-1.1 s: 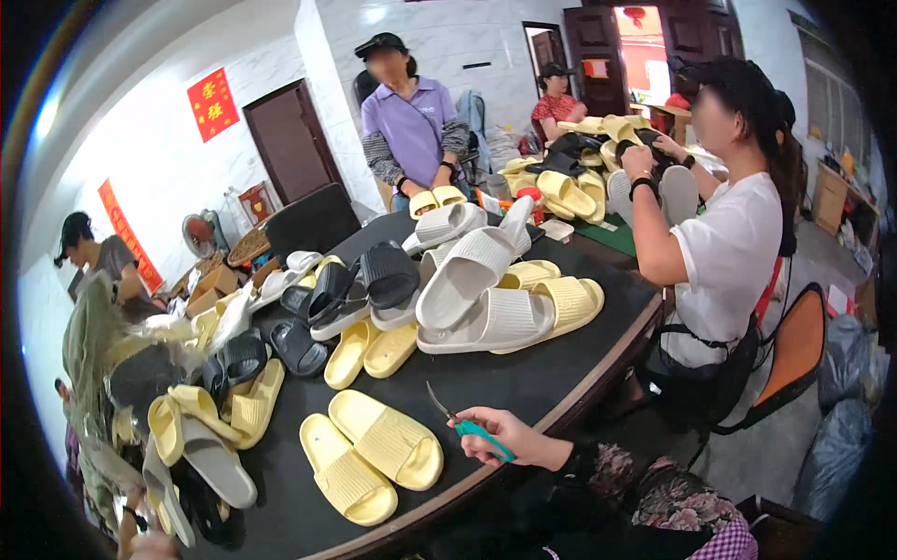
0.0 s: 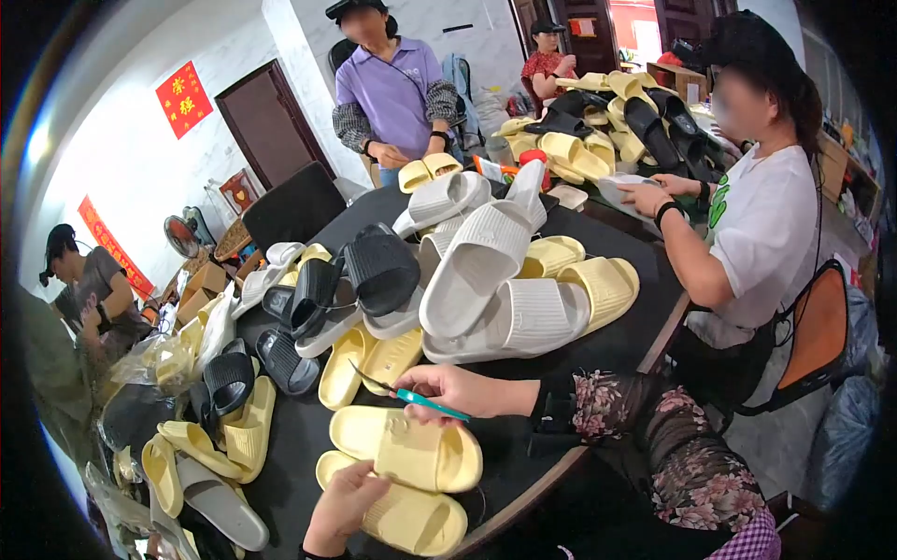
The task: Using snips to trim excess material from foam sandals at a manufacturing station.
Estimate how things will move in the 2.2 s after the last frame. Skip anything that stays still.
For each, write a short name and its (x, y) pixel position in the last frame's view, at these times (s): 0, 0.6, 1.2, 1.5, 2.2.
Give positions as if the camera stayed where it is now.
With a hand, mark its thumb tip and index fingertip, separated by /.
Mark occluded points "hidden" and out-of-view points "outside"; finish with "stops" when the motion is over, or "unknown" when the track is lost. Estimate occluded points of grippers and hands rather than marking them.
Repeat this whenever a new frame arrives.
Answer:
teal-handled snips: (408, 396) (424, 362) (421, 396) stops
pair of yellow foam sandals: (398, 476) (355, 406) (326, 426) (330, 417) (347, 417)
left hand: (384, 477)/(390, 469) (358, 442)/(328, 416) (327, 448)/(303, 428) (329, 444)/(310, 426) (343, 451)/(337, 434)
right hand: (406, 406)/(391, 390) (419, 385)/(409, 355) (430, 418)/(417, 386) (432, 421)/(417, 391) (426, 417)/(410, 387)

